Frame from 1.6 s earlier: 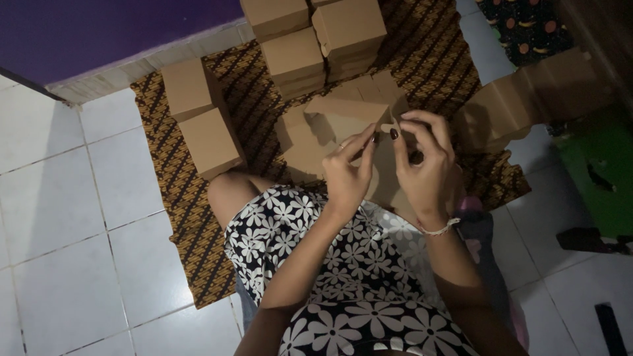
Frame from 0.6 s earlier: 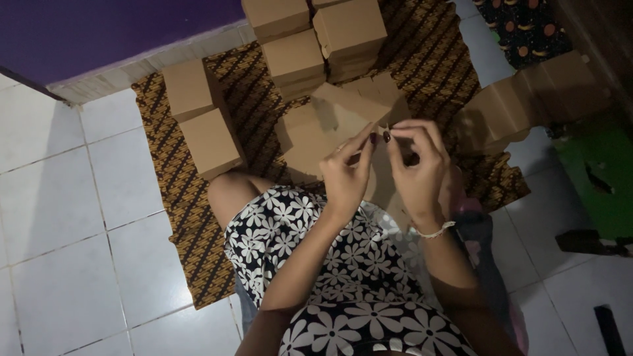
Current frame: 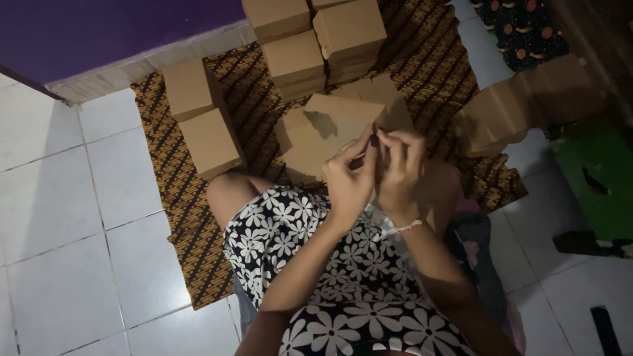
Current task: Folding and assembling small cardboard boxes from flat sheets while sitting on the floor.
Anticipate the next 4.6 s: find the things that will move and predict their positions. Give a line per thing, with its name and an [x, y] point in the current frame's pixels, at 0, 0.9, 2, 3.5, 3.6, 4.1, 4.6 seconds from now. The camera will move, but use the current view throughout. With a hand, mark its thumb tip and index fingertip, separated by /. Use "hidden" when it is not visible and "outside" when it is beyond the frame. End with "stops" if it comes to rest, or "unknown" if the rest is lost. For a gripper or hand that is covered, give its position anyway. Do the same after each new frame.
partly folded brown cardboard box: [356, 136] [353, 136] [337, 138] [339, 128] [338, 128] [344, 133] [334, 148]
left hand: [374, 142]/[370, 124] [321, 102]/[316, 99] [340, 135]/[320, 128] [340, 129]/[335, 125] [339, 129]/[333, 125] [360, 147]/[343, 149] [369, 164]/[365, 148]
right hand: [378, 137]/[380, 135] [377, 146]/[387, 110] [397, 144]/[399, 144] [407, 142]/[404, 148] [404, 140]/[401, 143] [418, 132]/[410, 133] [395, 137]/[395, 138]

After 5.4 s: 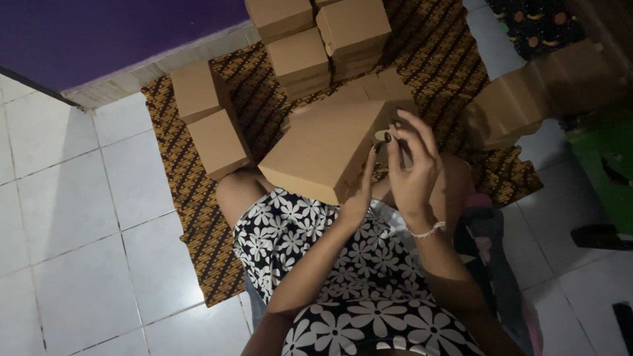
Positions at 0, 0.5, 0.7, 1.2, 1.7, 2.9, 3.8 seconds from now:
left hand: [370, 168]/[372, 148] [373, 158]/[367, 149] [373, 158]/[366, 148] [373, 158]/[366, 152] [374, 159]/[352, 147] [369, 157]/[369, 155] [365, 160]/[369, 153]

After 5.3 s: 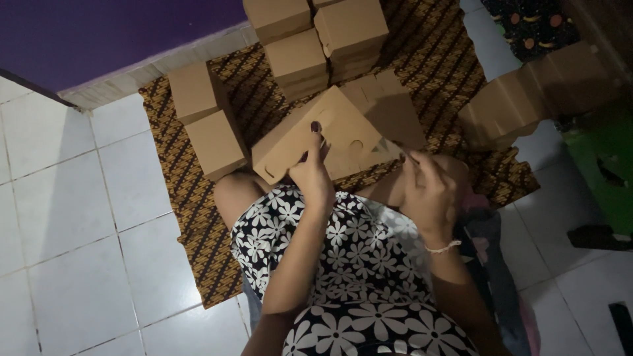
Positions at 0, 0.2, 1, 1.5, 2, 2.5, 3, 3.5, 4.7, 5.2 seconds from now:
partly folded brown cardboard box: [328, 136] [334, 140] [325, 145] [327, 148] [341, 160] [345, 153] [339, 168] [338, 163] stops
left hand: [320, 127]/[307, 129] [338, 133]/[319, 130] [363, 152]/[352, 132] [343, 155]/[344, 142] [367, 146]/[353, 137] [366, 171]/[364, 174] [366, 154]/[366, 164] [361, 148]/[362, 152] [360, 154]/[363, 148] [363, 152]/[360, 145]
right hand: [406, 161]/[408, 150] [410, 154]/[413, 146] [374, 156]/[387, 142] [382, 146]/[388, 138] [376, 142]/[382, 138] [372, 135]/[380, 130] [368, 141]/[374, 140] [375, 141]/[379, 145] [369, 141]/[373, 139] [364, 138]/[366, 139]

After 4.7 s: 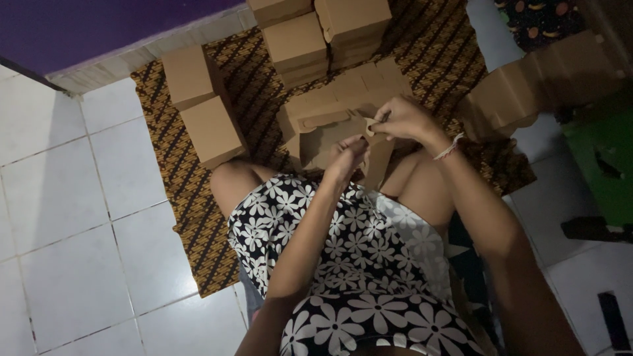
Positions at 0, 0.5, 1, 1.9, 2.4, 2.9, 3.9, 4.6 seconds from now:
partly folded brown cardboard box: [341, 150] [341, 151] [331, 148] [327, 130] [347, 126] [355, 132] [359, 132] [353, 137]
left hand: [362, 145]/[366, 138] [365, 143]/[362, 136] [359, 141]/[357, 132] [332, 121]/[334, 124] [287, 118]/[297, 114] [288, 124]/[298, 122] [356, 133]/[351, 138] [353, 139]/[352, 125]
right hand: [373, 132]/[377, 129] [368, 128]/[370, 130] [365, 122]/[367, 125] [357, 155]/[340, 139] [404, 156]/[432, 111] [421, 106]/[418, 106] [400, 114]/[412, 106] [389, 113]/[392, 111]

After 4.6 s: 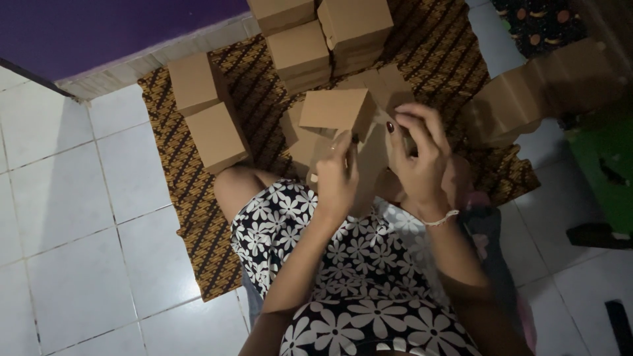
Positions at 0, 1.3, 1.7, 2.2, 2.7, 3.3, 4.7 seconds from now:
left hand: [355, 145]/[353, 131] [358, 144]/[360, 130] [357, 146]/[356, 133] [358, 144]/[357, 130] [356, 142]/[352, 129] [347, 136]/[340, 126] [376, 153]/[372, 145]
right hand: [390, 119]/[393, 118] [379, 127]/[380, 125] [379, 128]/[378, 125] [375, 131]/[373, 127] [372, 131]/[369, 132] [360, 147]/[353, 142] [383, 125]/[381, 125]

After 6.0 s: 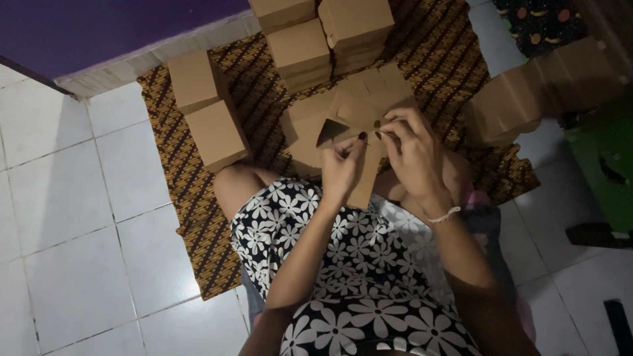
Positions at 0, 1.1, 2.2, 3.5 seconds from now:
partly folded brown cardboard box: [356, 143] [358, 143] [350, 140] [377, 162]
left hand: [363, 140]/[370, 143] [359, 140]/[366, 154] [352, 140]/[353, 145] [328, 141]/[319, 104]
right hand: [381, 133]/[384, 132] [376, 136]/[379, 136] [383, 154]/[366, 140] [416, 150]/[418, 113]

